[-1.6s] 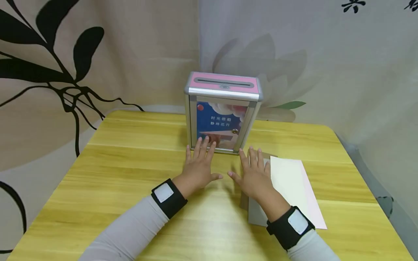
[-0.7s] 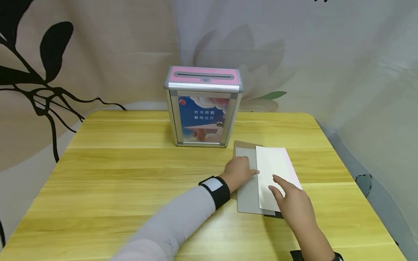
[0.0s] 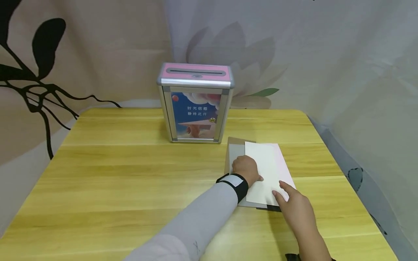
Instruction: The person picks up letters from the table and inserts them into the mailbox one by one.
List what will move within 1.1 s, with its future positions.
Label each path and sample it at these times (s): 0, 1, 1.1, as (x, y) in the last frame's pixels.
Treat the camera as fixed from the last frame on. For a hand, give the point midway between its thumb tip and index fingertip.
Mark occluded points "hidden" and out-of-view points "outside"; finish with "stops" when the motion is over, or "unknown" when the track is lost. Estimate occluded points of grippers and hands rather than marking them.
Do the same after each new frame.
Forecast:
cream envelope: (263, 172) (250, 155) (246, 150)
left hand: (256, 176) (236, 154) (232, 151)
right hand: (279, 189) (269, 161) (261, 158)

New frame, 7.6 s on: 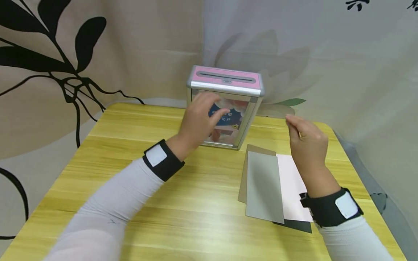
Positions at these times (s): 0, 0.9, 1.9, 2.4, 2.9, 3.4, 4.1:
gray envelope: (264, 184) (265, 182) (252, 179) (254, 167) (253, 121) (249, 61) (237, 28)
left hand: (228, 105) (255, 176) (245, 171) (244, 160) (230, 125) (216, 90) (214, 56)
right hand: (289, 118) (290, 189) (292, 182) (282, 174) (262, 151) (255, 97) (249, 65)

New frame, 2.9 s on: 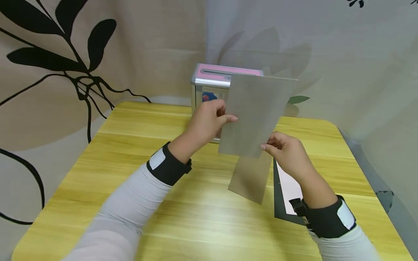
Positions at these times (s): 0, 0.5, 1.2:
gray envelope: (253, 116) (248, 57) (237, 26)
left hand: (231, 120) (218, 86) (217, 54)
right hand: (263, 146) (256, 93) (251, 62)

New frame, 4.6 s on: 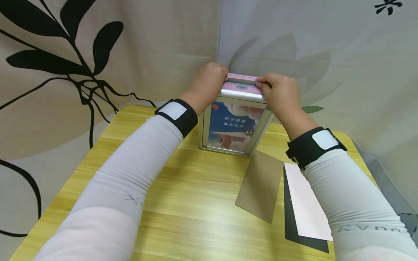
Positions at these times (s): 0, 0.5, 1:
left hand: (227, 79) (223, 87) (226, 86)

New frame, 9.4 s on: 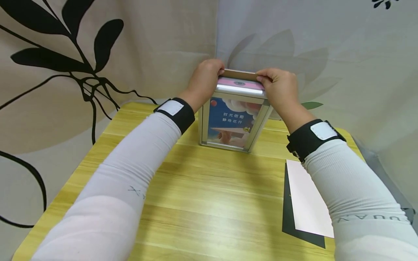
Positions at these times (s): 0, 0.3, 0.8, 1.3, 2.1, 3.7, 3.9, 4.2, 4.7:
pink envelope: (308, 198) (308, 198) (308, 198) (308, 198) (312, 195) hidden (292, 186) (288, 183) (299, 157)
black envelope: (289, 210) (289, 210) (289, 210) (289, 210) (289, 210) hidden (292, 231) (293, 226) (293, 226)
left hand: (223, 72) (224, 73) (226, 71) (267, 107) (299, 191) unknown
right hand: (258, 75) (258, 75) (264, 74) (317, 117) (330, 194) (336, 204) (336, 205) (332, 201) (310, 178)

